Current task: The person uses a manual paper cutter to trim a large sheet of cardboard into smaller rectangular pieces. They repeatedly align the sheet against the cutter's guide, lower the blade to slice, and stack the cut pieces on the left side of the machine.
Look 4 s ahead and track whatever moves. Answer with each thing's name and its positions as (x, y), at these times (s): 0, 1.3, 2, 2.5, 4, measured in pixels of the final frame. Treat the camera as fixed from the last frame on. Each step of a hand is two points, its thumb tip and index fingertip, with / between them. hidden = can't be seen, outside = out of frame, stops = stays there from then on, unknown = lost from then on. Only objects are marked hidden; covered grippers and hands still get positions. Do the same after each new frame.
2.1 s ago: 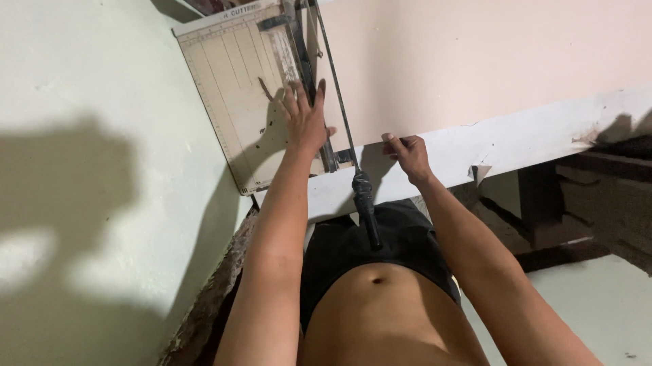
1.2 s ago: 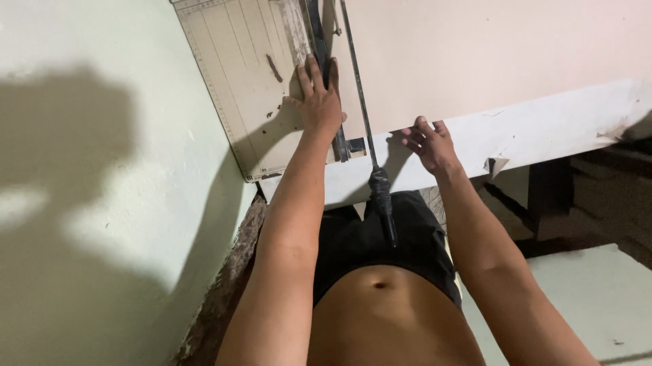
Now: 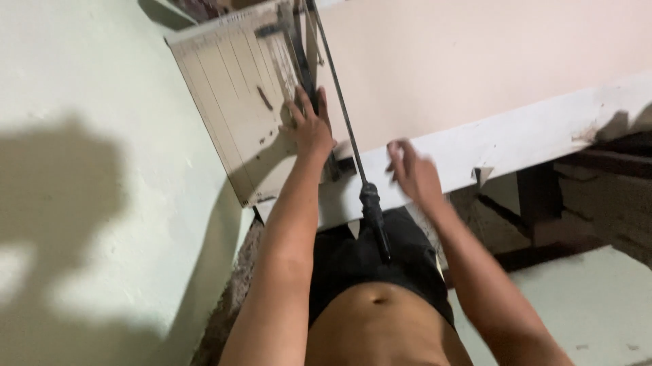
cut cardboard strip: hidden hidden (324, 86) (329, 94) (251, 97)
left hand: (334, 141)/(321, 88) (313, 138)/(308, 119) (335, 145)/(324, 92) (342, 148)/(339, 156) (336, 133)/(324, 93)
right hand: (381, 150)/(387, 149) (408, 143)/(411, 139) (363, 209)/(371, 176) (404, 139)/(423, 136) (398, 146)/(404, 141)

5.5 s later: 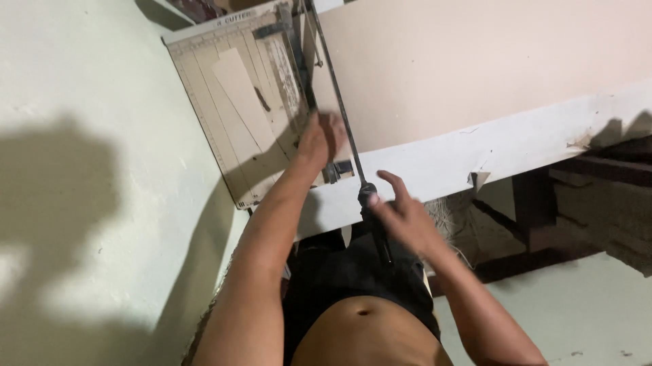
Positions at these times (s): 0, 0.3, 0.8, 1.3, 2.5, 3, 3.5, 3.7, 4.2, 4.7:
large beige cardboard sheet: (489, 59) (488, 50) (468, 62) (473, 55) (473, 55) (473, 55) (486, 57) (481, 60) stops
cut cardboard strip: (326, 100) (268, 92) (245, 89) (245, 89) hidden hidden hidden hidden hidden hidden
cut cardboard strip: hidden hidden hidden hidden hidden (322, 89) (276, 92) (255, 86) stops
left hand: (331, 114)/(331, 113) (303, 165)/(304, 170) (332, 145)/(319, 93) (328, 144)/(321, 92) (329, 142)/(318, 91) (330, 144)/(321, 93) (312, 172)/(309, 174) (309, 144)/(302, 136) (327, 140)/(314, 89) (333, 141)/(330, 108)
right hand: (373, 195)/(385, 171) (427, 130)/(429, 135) (396, 143)/(396, 147) (355, 202)/(363, 175) (382, 150)/(383, 158) (353, 213)/(366, 180) (422, 136)/(426, 143) (407, 155)/(413, 154) (366, 181)/(379, 156) (361, 214)/(373, 184)

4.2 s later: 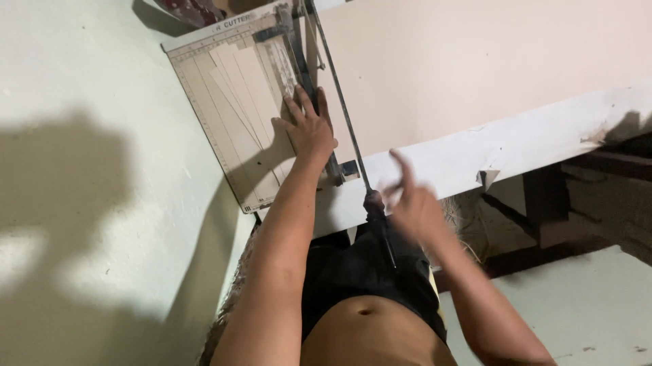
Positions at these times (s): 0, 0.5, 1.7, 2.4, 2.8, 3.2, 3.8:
cut cardboard strip: hidden (330, 91) (253, 93) (253, 93) (253, 93) (253, 93) hidden
cut cardboard strip: hidden hidden hidden hidden (325, 92) (329, 94) (254, 93)
left hand: (332, 141)/(317, 90) (338, 143)/(334, 108) (322, 134)/(317, 106) (334, 143)/(321, 93) (331, 140)/(319, 91) (322, 112)/(330, 109) (319, 142)/(316, 112)
right hand: (373, 185)/(386, 158) (369, 219)/(379, 187) (413, 150)/(414, 150) (358, 224)/(372, 183) (367, 214)/(371, 179) (371, 221)/(388, 181) (407, 154)/(409, 158)

